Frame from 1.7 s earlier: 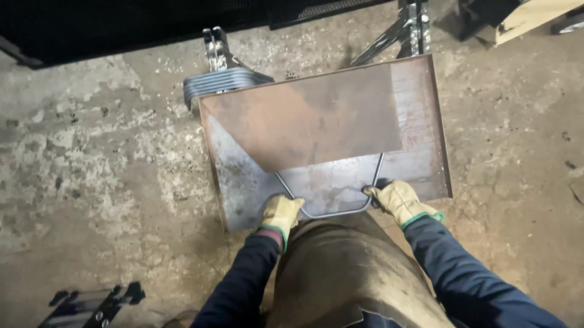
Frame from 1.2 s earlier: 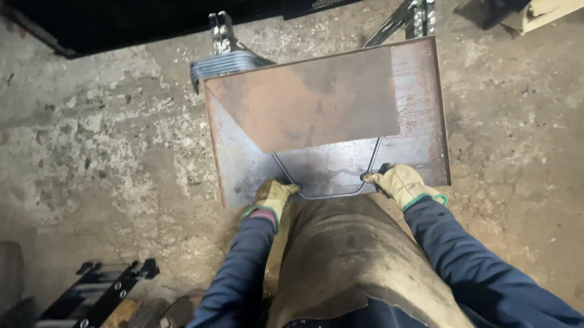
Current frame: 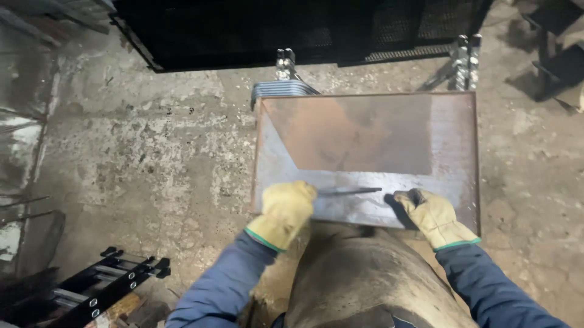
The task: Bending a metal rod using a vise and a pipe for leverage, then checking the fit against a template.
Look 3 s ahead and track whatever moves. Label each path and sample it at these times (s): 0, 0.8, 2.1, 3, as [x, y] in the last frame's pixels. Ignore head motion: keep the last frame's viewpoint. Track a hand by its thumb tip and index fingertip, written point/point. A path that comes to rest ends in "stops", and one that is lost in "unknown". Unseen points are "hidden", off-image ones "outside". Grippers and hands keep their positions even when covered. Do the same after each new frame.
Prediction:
U-shaped bent metal rod: [319, 193] [275, 59] [277, 58] hidden
left hand: [306, 196]/[311, 197] [257, 57]/[260, 60] [269, 63]/[270, 64] outside
right hand: [400, 199]/[401, 194] [343, 162]/[363, 131] [336, 157]/[359, 126] [365, 307]/[352, 301]

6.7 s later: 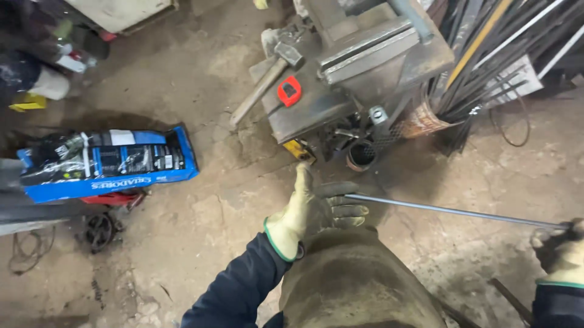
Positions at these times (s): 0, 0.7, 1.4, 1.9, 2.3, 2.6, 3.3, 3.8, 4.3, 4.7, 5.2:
long thin metal rod: [456, 212] [393, 143] [367, 55] [356, 44] [357, 45] [358, 42] [345, 47] [356, 39] [353, 43] [349, 52] [349, 52]
vise handle: [378, 118] [378, 118] [378, 118] [387, 112] [393, 131] [336, 105] [422, 52] [339, 90] [432, 93] [436, 78] [438, 82]
left hand: [301, 164]/[357, 187] [180, 140]/[255, 139] [250, 85]/[260, 94] [268, 79]/[265, 84] [273, 76]/[273, 85] [271, 74]/[271, 82] [268, 84]/[262, 91] [272, 76]/[262, 90] [273, 72]/[266, 81] [270, 58]/[262, 50] [276, 87]/[268, 58]
right hand: outside/[572, 214] [539, 122]/[523, 118] outside [414, 92]/[402, 93] [389, 134]/[396, 139] [334, 120]/[323, 127] [502, 11]/[469, 37] [276, 134]/[293, 130] [505, 33]/[502, 35] [486, 51]/[474, 59] [349, 122]/[351, 126]

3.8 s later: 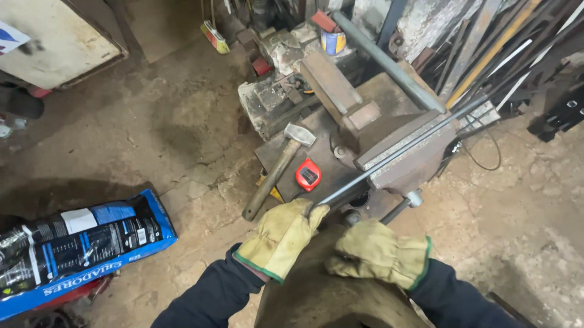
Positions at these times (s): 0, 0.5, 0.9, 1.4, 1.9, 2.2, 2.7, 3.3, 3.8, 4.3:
long thin metal rod: [397, 155] [394, 158] [387, 164] [387, 164] [387, 164] [387, 164] [387, 164] [387, 164] [408, 149] [408, 148]
red tape measure: [308, 174] [308, 174] [308, 174] [305, 192] [293, 278] [247, 296] [243, 271] [297, 216] [346, 171] [346, 171]
vise handle: [394, 213] [453, 177] [463, 171] [463, 172] [463, 172] [463, 172] [463, 172] [463, 172] [463, 172] [412, 211]
left hand: [323, 211]/[308, 221] [324, 207]/[311, 210] [313, 185]/[293, 169] [316, 208]/[298, 174] [297, 307]/[301, 252] [253, 320]/[261, 271] [263, 271]/[258, 243] [312, 236]/[295, 214] [334, 193]/[317, 184] [363, 187]/[353, 185]
right hand: [331, 268]/[348, 259] [517, 128]/[509, 126] [514, 153]/[495, 152] [390, 225]/[387, 223] [308, 275]/[309, 264] [362, 234]/[355, 239] [351, 236]/[339, 233] [388, 242]/[381, 242] [536, 173]/[493, 169] [378, 260]/[376, 233]

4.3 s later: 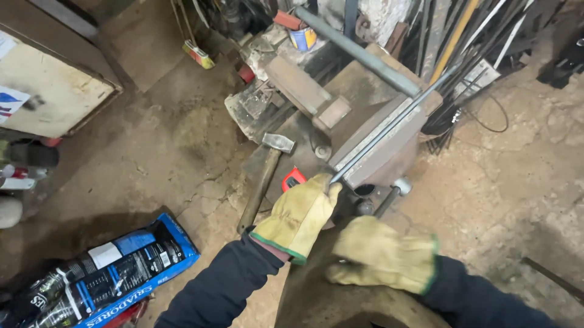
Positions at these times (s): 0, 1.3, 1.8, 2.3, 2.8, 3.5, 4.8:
red tape measure: [294, 181] [294, 181] [290, 201] [291, 298] [239, 291] [240, 280] [304, 173]
vise handle: [383, 207] [437, 154] [435, 157] [435, 157] [435, 157] [435, 157] [428, 156]
left hand: [335, 188]/[327, 187] [311, 174]/[300, 171] [309, 220]/[290, 203] [294, 320]/[296, 256] [249, 304]/[248, 263] [245, 291]/[253, 263] [300, 179]/[281, 164]
right hand: [348, 267]/[346, 237] [486, 109]/[468, 113] [364, 232]/[376, 228] [311, 277]/[313, 264] [364, 214]/[353, 217] [364, 216]/[357, 229] [449, 118]/[451, 110]

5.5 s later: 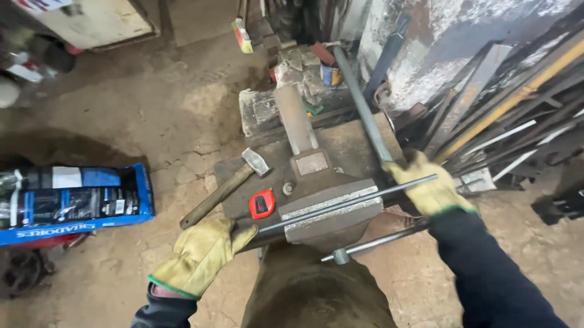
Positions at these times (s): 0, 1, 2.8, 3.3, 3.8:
grey steel pipe: [363, 109] [449, 280] [203, 256] [195, 259] [226, 297]
left hand: [146, 297]/[137, 285] [238, 271]/[224, 244] outside/[86, 325] unknown
right hand: [397, 174]/[397, 162] outside outside outside/[130, 324] outside

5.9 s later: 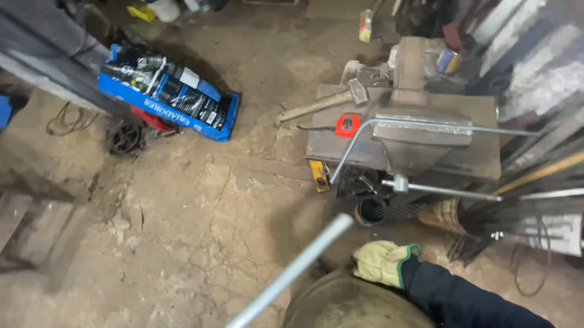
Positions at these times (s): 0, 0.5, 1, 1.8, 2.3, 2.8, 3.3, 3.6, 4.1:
grey steel pipe: hidden [300, 222] [365, 221] [549, 218] [494, 90] [497, 65] [499, 74] stops
vise handle: [443, 190] [443, 190] [443, 190] [443, 190] [443, 190] [443, 190] [443, 190] [441, 178] [475, 97]
right hand: [364, 298]/[365, 290] [388, 286]/[385, 286] [367, 299]/[369, 302] [495, 268]/[500, 261] [496, 142]/[498, 148] [514, 114]/[532, 108] [457, 204]/[460, 194] [448, 191]/[454, 181] [380, 109]/[442, 91]

